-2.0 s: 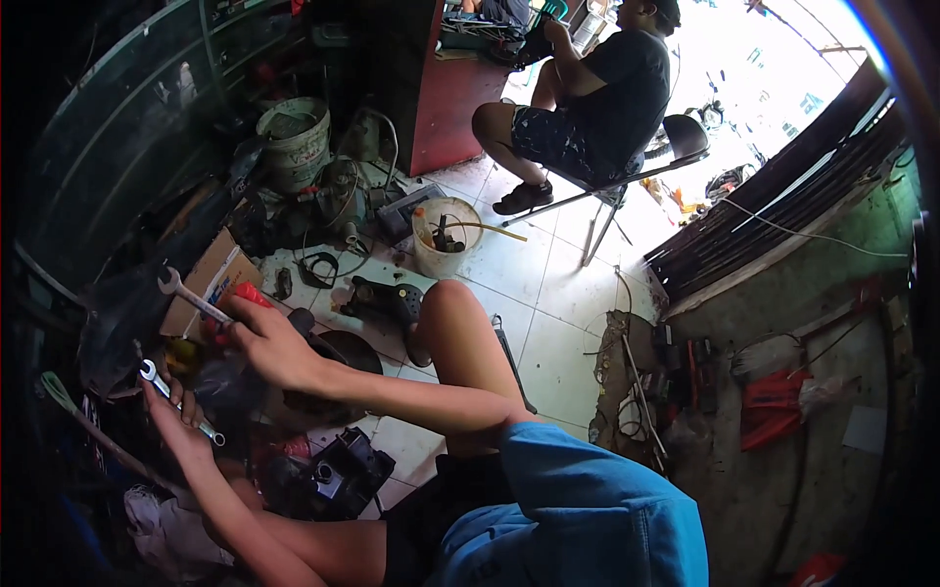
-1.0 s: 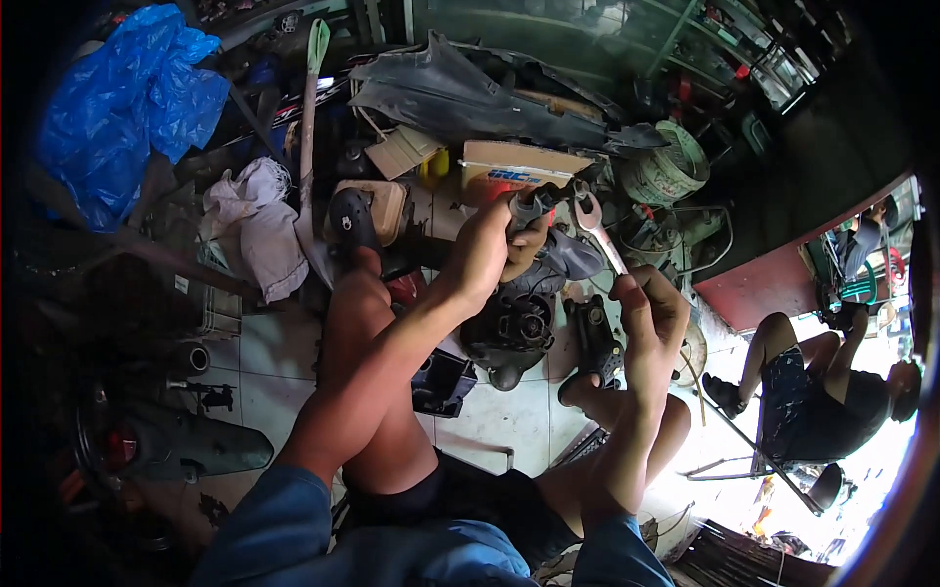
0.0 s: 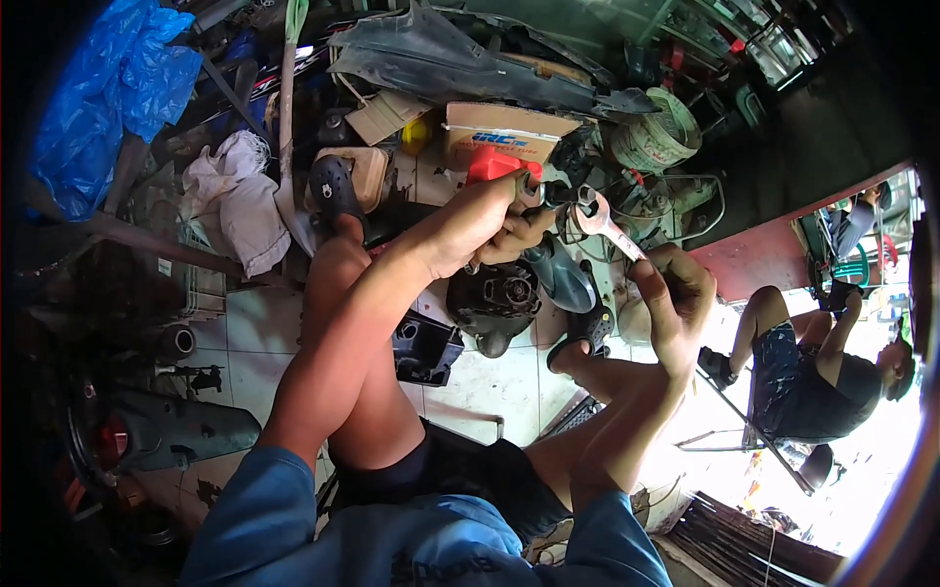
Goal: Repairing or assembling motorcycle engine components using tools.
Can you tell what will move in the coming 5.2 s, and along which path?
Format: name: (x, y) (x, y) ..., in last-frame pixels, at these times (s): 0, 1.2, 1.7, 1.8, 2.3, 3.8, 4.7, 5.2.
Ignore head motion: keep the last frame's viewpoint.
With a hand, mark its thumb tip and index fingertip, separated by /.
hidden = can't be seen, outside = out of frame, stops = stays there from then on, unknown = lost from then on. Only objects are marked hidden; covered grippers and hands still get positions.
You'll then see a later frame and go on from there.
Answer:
silver combination wrench: (621, 241) (621, 235) (625, 274) (626, 275) (626, 281) (611, 257) (593, 226) (562, 227)
black motorcycle mirror with stem and small wrench: (551, 194) (554, 187) (561, 231) (561, 231) (561, 242) (554, 200) (546, 179) (516, 148)
left hand: (539, 180)/(516, 223) (543, 183)/(546, 221) (555, 211)/(510, 249) (552, 209)/(508, 248) (553, 226)/(519, 261) (537, 182)/(546, 225) (532, 170)/(549, 215) (487, 145)/(505, 165)
right hand: (644, 266)/(638, 271) (640, 259)/(629, 274) (647, 297)/(642, 295) (649, 297)/(646, 296) (647, 302)/(646, 298) (622, 286)/(616, 289) (594, 256)/(589, 271) (563, 259)/(548, 271)

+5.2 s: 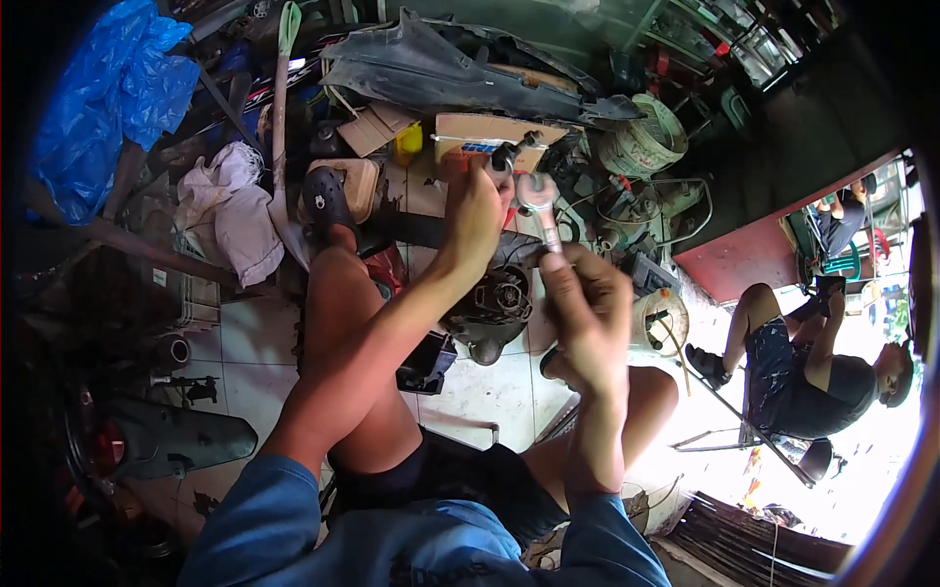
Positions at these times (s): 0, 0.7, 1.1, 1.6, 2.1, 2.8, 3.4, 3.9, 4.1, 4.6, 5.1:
silver combination wrench: (549, 229) (608, 269) (613, 294) (615, 327) (629, 356) (627, 319) (597, 241) (613, 259) (610, 260) (622, 280) (561, 257)
black motorcycle mirror with stem and small wrench: (505, 156) (556, 215) (556, 247) (554, 283) (571, 317) (576, 285) (553, 198) (561, 203) (564, 205) (570, 228) (528, 183)
left hand: (477, 153)/(495, 172) (538, 204)/(545, 250) (558, 217)/(506, 270) (558, 275)/(502, 292) (564, 302)/(529, 324) (574, 270)/(530, 297) (547, 193)/(532, 237) (542, 193)/(540, 242) (545, 197)/(552, 245) (553, 206)/(540, 257) (506, 179)/(520, 208)
right hand: (552, 259)/(538, 271) (614, 290)/(606, 297) (624, 318)/(616, 316) (627, 350)/(615, 333) (642, 384)/(641, 357) (636, 345)/(631, 334) (599, 265)/(592, 280) (621, 281)/(613, 290) (613, 284)/(607, 291) (628, 302)/(621, 305) (582, 277)/(567, 295)

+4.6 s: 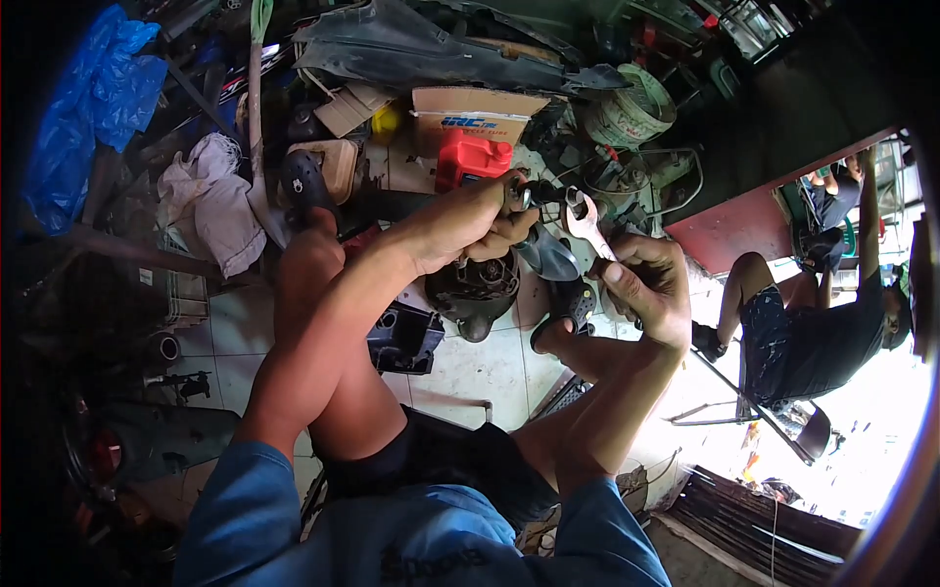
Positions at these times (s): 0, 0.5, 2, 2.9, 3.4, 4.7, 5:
silver combination wrench: (599, 245) (529, 222) (595, 275) (569, 209) (589, 221) (606, 281) (607, 298)
black motorcycle mirror with stem and small wrench: (540, 192) (496, 149) (538, 242) (502, 149) (533, 171) (543, 239) (540, 259)
left hand: (521, 170)/(509, 225) (471, 146)/(488, 175) (544, 215)/(482, 258) (492, 151)/(499, 153) (519, 170)/(524, 200) (519, 206)/(540, 227) (514, 243)/(533, 259)
right hand: (606, 269)/(600, 273) (551, 242)/(538, 264) (608, 287)/(602, 288) (580, 224)/(573, 253) (601, 235)/(595, 263) (615, 293)/(617, 291) (611, 310)/(620, 299)

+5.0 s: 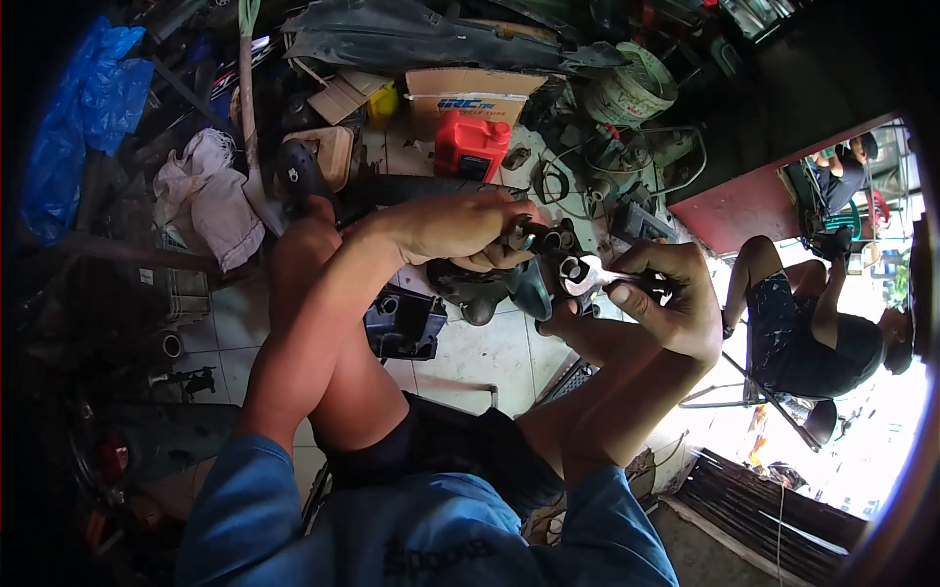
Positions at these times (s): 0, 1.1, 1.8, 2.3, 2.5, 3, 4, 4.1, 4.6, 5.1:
silver combination wrench: (611, 279) (607, 289) (606, 283) (606, 251) (587, 229) (598, 218) (599, 212) (600, 213) (608, 233) (594, 202)
black motorcycle mirror with stem and small wrench: (540, 239) (540, 250) (544, 249) (548, 215) (553, 194) (547, 176) (547, 167) (548, 168) (552, 189) (537, 156)
left hand: (512, 223)/(534, 239) (526, 228)/(524, 256) (526, 224)/(535, 254) (530, 192)/(536, 229) (531, 164)/(527, 218) (532, 155)/(510, 205) (530, 153)/(509, 203) (530, 152)/(509, 202) (528, 167)/(523, 212) (509, 146)/(530, 150)
right hand: (615, 291)/(625, 279) (615, 307)/(620, 284) (612, 302)/(618, 282) (608, 272)/(608, 253) (594, 248)/(590, 236) (598, 239)/(593, 231) (602, 233)/(601, 235) (605, 235)/(603, 235) (614, 246)/(611, 241) (597, 221)/(592, 227)

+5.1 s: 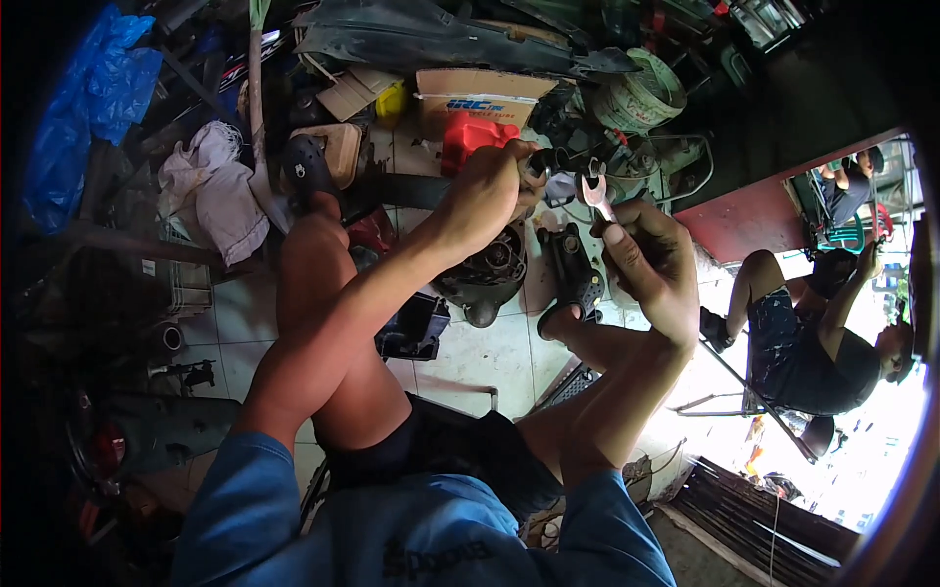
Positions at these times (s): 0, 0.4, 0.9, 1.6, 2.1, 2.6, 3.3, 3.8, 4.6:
silver combination wrench: (604, 210) (599, 208) (590, 198) (605, 219) (578, 180) (528, 202) (600, 215) (599, 231) (564, 207)
black motorcycle mirror with stem and small wrench: (548, 161) (521, 144) (531, 155) (548, 174) (511, 142) (477, 107) (547, 171) (550, 186) (515, 137)
left hand: (520, 151)/(540, 155) (491, 137)/(519, 147) (498, 149)/(507, 197) (522, 170)/(540, 159) (483, 125)/(489, 169) (444, 94)/(456, 143) (520, 136)/(538, 182) (519, 160)/(545, 184) (496, 118)/(493, 156)
right hand: (606, 229)/(601, 235) (605, 225)/(598, 235) (594, 219)/(589, 228) (611, 240)/(606, 245) (582, 214)/(566, 238) (540, 214)/(531, 235) (602, 227)/(600, 243) (604, 244)/(597, 258) (585, 186)/(568, 212)

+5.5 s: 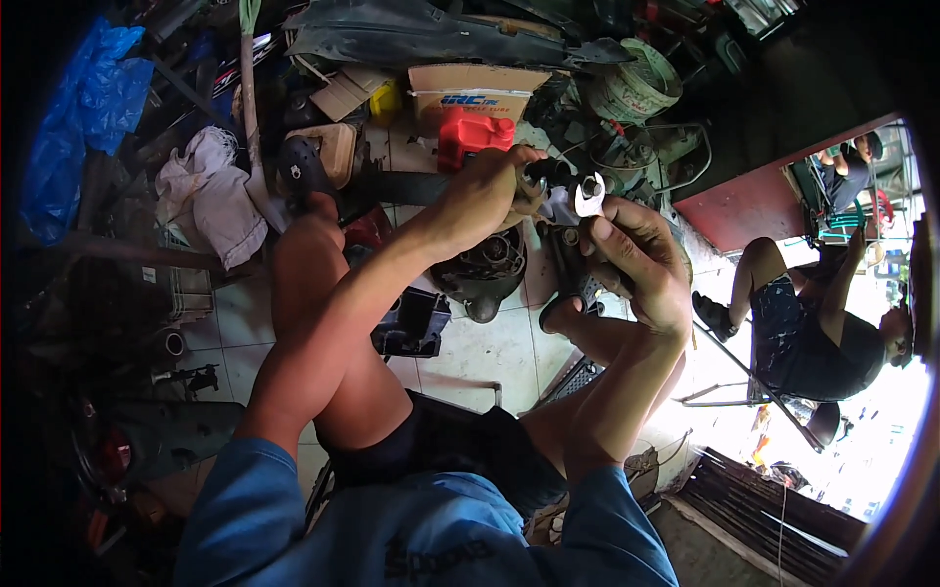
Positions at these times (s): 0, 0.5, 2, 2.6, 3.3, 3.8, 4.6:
silver combination wrench: (592, 210) (585, 198) (570, 221) (568, 224) (663, 223) (634, 225) (625, 211)
black motorcycle mirror with stem and small wrench: (548, 172) (545, 165) (520, 133) (523, 144) (518, 174) (515, 189) (497, 152)
left hand: (517, 163)/(543, 167) (508, 155)/(530, 159) (494, 110)/(484, 156) (504, 122)/(482, 156) (495, 138)/(481, 176) (499, 154)/(474, 200) (499, 111)/(500, 164)
right hand: (601, 217)/(592, 247) (592, 212)/(583, 240) (591, 180)/(572, 213) (589, 195)/(570, 201) (596, 207)/(607, 188) (579, 199)/(578, 206) (634, 232)/(635, 204)

